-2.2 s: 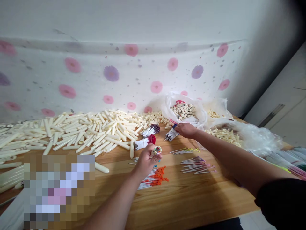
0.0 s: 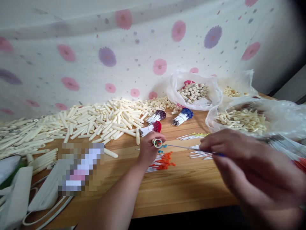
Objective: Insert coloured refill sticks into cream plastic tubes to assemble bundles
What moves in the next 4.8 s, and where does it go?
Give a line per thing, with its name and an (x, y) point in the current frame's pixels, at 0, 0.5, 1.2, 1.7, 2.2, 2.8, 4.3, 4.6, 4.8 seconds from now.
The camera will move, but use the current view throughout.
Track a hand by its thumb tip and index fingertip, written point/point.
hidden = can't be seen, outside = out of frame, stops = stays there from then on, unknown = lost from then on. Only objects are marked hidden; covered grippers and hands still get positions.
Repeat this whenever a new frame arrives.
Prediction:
cream plastic tube with slotted end: (157, 143) (156, 144) (157, 141) (163, 142) (165, 141) (170, 142) (164, 152) stops
blue-tipped refill stick: (168, 142) (168, 153) (166, 146) (170, 143) hidden hidden hidden hidden hidden
left hand: (166, 138)/(165, 140) (165, 139)/(166, 143) (167, 141)/(165, 141) (170, 150)/(169, 138) (166, 146)/(167, 137) (169, 147)/(167, 141) (175, 151)/(169, 155) stops

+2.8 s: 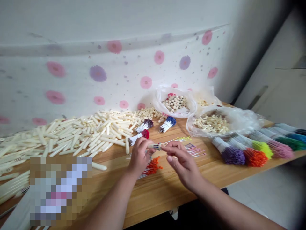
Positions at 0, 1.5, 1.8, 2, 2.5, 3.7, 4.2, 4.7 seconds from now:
cream plastic tube with slotted end: (154, 146) (151, 157) (151, 156) (152, 156) (148, 156) (149, 154) (152, 156) (153, 158)
left hand: (154, 150)/(153, 146) (160, 154)/(155, 159) (160, 154)/(155, 159) (160, 154)/(155, 159) (158, 153)/(154, 158) (159, 152)/(154, 158) (160, 153)/(156, 159) (161, 157)/(157, 161)

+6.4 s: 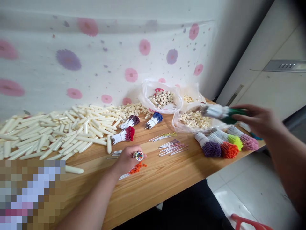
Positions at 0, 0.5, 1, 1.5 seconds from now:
bundle of green-tipped refills: (205, 129) (155, 126) (151, 126) (151, 126)

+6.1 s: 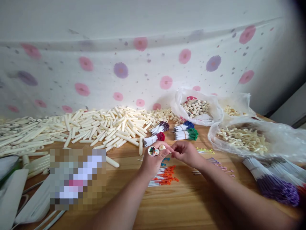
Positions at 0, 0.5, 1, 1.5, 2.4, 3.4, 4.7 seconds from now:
cream plastic tube with slotted end: (153, 151) (160, 152) (165, 153) (170, 157) (167, 156) (160, 154) (166, 156)
cream plastic end plug: (163, 148) (170, 150) (172, 153) hidden hidden (172, 152) (171, 158)
left hand: (170, 149)/(171, 150) (174, 154)/(173, 157) (175, 157)/(164, 161) (175, 160)/(165, 165) (177, 158)/(165, 163) (174, 154)/(168, 161) (170, 156)/(173, 157)
right hand: (170, 152)/(172, 153) (176, 148)/(175, 147) (175, 152)/(174, 153) (174, 152)/(176, 157) (175, 153)/(175, 155) (175, 151)/(177, 153) (178, 161)/(174, 158)

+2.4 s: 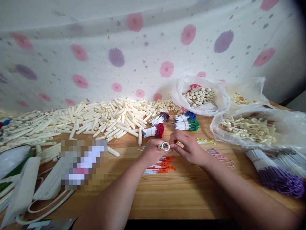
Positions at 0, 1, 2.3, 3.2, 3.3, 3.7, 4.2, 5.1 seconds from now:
cream plastic tube with slotted end: (164, 147) (157, 146) (162, 148) (170, 140) (171, 140) (171, 141) (170, 145) hidden
cream plastic end plug: hidden (168, 143) (167, 149) (174, 131) (174, 132) (175, 132) (175, 135) hidden
left hand: (173, 150)/(161, 154) (170, 145)/(164, 152) (167, 147)/(170, 148) (173, 145)/(175, 146) (174, 145)/(174, 146) (174, 147)/(174, 149) (173, 147)/(177, 150) (166, 138)/(167, 137)
right hand: (171, 145)/(172, 146) (171, 142)/(173, 145) (172, 153)/(168, 150) (176, 134)/(176, 130) (174, 136)/(177, 131) (174, 140)/(176, 129) (177, 132)/(175, 134) (191, 88)/(193, 86)

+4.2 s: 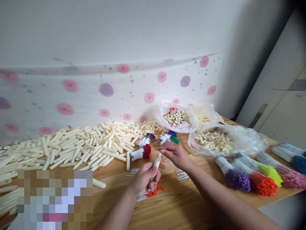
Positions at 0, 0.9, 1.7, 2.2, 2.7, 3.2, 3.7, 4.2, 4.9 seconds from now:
left hand: (159, 165)/(163, 168) (154, 157)/(154, 156) (149, 155)/(149, 153) (131, 215)/(130, 214) (129, 211)/(129, 216) (127, 210)/(128, 215) (128, 210)/(128, 214) (126, 212)/(127, 214) (128, 213)/(127, 216)
right hand: (161, 151)/(160, 153) (171, 112)/(172, 110) (227, 143)/(222, 141) (220, 200)/(212, 195) (220, 201)/(215, 196) (218, 199)/(215, 196) (217, 199)/(214, 196) (217, 200)/(214, 197) (215, 199)/(212, 196)

